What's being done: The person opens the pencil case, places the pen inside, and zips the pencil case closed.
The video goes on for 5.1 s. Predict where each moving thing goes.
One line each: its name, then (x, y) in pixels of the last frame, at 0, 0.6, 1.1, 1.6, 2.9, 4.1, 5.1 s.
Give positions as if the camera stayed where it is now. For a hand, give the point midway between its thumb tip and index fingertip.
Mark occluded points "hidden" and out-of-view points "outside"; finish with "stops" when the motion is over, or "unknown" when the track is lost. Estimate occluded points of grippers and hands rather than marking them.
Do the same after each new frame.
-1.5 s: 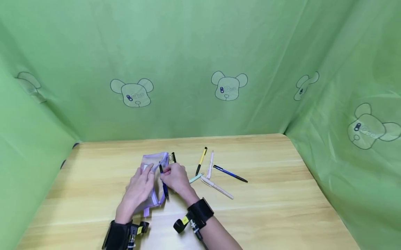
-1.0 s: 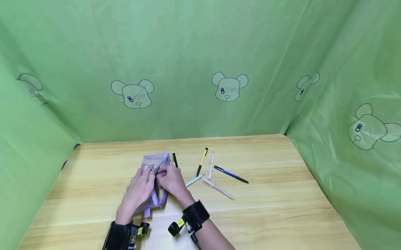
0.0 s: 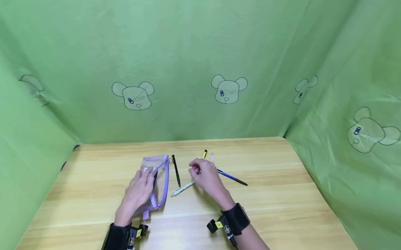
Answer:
blue and black pen: (231, 177) (221, 173) (226, 174) (228, 173) (202, 178) (164, 186) (155, 180)
right hand: (192, 168) (220, 169) (227, 174) (229, 173) (201, 172) (163, 178) (167, 175)

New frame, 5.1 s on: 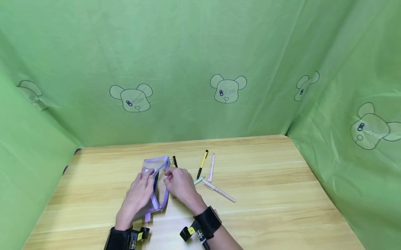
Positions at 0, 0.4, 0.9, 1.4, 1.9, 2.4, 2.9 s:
beige pen: (219, 191) (219, 191) (219, 191) (219, 191) (208, 186) (206, 189) (197, 185)
right hand: (168, 177) (182, 177) (199, 178) (210, 181) (215, 188) (214, 188) (202, 186)

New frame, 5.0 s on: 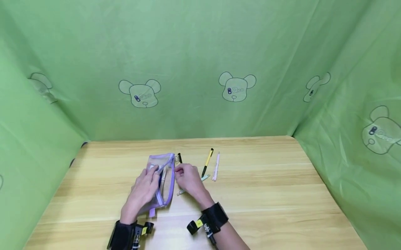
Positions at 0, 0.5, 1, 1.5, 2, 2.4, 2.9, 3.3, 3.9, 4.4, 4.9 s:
mint green pen: (204, 178) (204, 178) (204, 178) (189, 185) (190, 187) (190, 183) (197, 175) (189, 176) (176, 183) (167, 185) (163, 188)
right hand: (178, 172) (202, 166) (195, 182) (192, 186) (192, 187) (190, 186) (194, 175) (189, 175) (176, 178) (168, 175) (163, 175)

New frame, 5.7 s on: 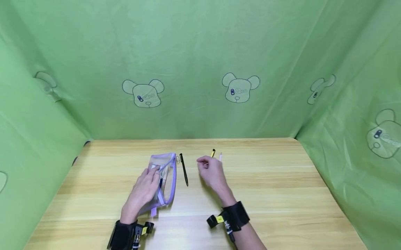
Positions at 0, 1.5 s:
right hand: (199, 163) (223, 163)

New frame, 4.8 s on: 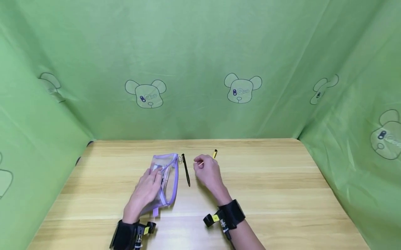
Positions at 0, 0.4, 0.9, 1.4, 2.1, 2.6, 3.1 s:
yellow and black pen: (214, 154) (214, 154) (212, 162) (215, 162) (213, 163) (203, 168) (187, 180)
right hand: (196, 163) (210, 160) (213, 159) (217, 160) (215, 164) (204, 167) (187, 177)

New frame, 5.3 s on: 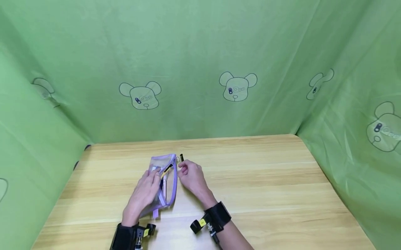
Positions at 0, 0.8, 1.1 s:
black pen: (182, 158) (183, 169) hidden

